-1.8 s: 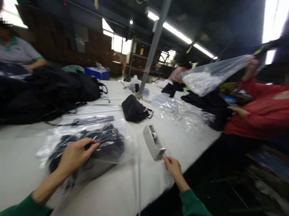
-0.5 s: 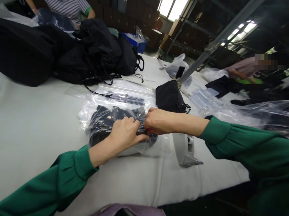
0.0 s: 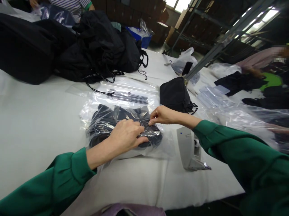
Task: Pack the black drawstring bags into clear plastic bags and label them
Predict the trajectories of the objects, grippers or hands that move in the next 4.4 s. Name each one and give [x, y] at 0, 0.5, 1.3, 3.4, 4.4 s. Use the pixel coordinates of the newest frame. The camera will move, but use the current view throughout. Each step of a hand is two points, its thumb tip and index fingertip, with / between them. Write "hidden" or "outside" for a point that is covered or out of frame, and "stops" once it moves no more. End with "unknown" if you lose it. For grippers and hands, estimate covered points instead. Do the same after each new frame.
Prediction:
black bag packed in clear plastic: [125, 130] [125, 137] [118, 137] hidden [115, 143]
left hand: [147, 138]/[138, 135] [119, 155]/[122, 121] [66, 131]/[71, 134] unknown
right hand: [148, 123]/[154, 123] [142, 143]/[140, 124] [116, 138]/[116, 126] [207, 186]/[202, 186] [104, 134]/[110, 132]

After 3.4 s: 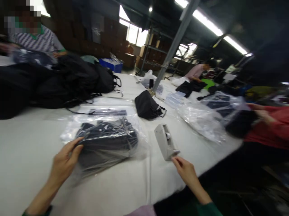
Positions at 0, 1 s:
right hand: [172, 158]/[171, 162] [88, 138]/[92, 136]

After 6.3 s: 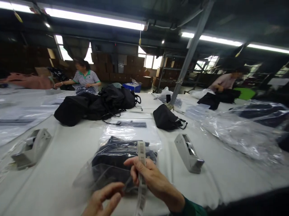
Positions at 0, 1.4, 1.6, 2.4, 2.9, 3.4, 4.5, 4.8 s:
black bag packed in clear plastic: [121, 163] [121, 163] [121, 163] [121, 163] [121, 163] [121, 163] [130, 153] [127, 151]
strip of barcode labels: [142, 177] [136, 177] [136, 178] [135, 181] [141, 180] [179, 170] [179, 179] [179, 179]
small white barcode sticker: hidden hidden hidden [136, 155] [159, 149] [204, 157] [150, 145] [145, 142]
left hand: [117, 182]/[120, 178] [133, 159]/[135, 156] [135, 158]/[137, 161] [137, 159]/[131, 145] [146, 159]/[143, 147] [183, 141]/[180, 141] [154, 133]/[153, 144] [143, 128]/[146, 140]
right hand: [134, 158]/[125, 165] [137, 159]/[136, 158] [138, 160]/[136, 154] [138, 160]/[136, 160] [161, 144]/[160, 149] [205, 156]/[204, 157] [153, 143]/[155, 147] [146, 141]/[148, 145]

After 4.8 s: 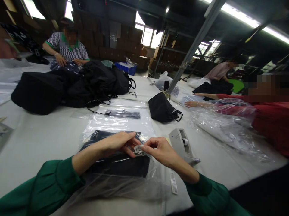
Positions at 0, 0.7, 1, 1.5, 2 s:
black bag packed in clear plastic: [115, 161] [109, 154] [110, 148] stops
small white barcode sticker: [140, 148] [130, 134] [115, 137] [116, 136] [117, 138]
left hand: [139, 130]/[141, 145] [109, 147]/[118, 137] [104, 164]/[115, 145] [103, 158]/[113, 142] [104, 164]/[115, 146]
right hand: [142, 147]/[144, 152] [131, 132]/[133, 136] [116, 134]/[120, 140] [117, 133]/[120, 137] [116, 136]/[120, 140]

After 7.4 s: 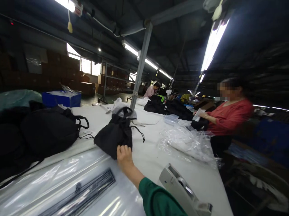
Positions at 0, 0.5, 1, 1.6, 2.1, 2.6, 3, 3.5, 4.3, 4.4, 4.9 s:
black drawstring bag: [116, 135] [106, 149] [131, 170] hidden hidden hidden hidden hidden hidden hidden hidden
right hand: [119, 152]/[117, 146] [108, 162]/[102, 161] [168, 184]/[153, 179] unknown

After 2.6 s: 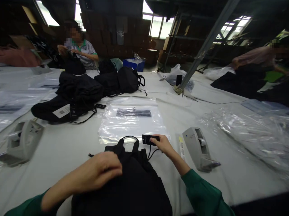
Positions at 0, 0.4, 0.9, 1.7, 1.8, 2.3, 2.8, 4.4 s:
black drawstring bag: [124, 183] [122, 181] [122, 179] [122, 188] [122, 188] [122, 189] [121, 192] [132, 188]
left hand: [120, 169]/[120, 174] [131, 141]/[131, 144] [136, 158]/[129, 155] [133, 168]/[130, 161] [133, 168]/[130, 161] [131, 172]/[128, 162] [131, 173]/[132, 163] [141, 144]/[140, 142]
right hand: [150, 139]/[148, 138] [144, 141]/[142, 138] [143, 147]/[139, 141] [143, 139]/[139, 140] [144, 140]/[140, 141] [148, 147]/[143, 145] [140, 152]/[136, 142] [161, 175]/[157, 173]

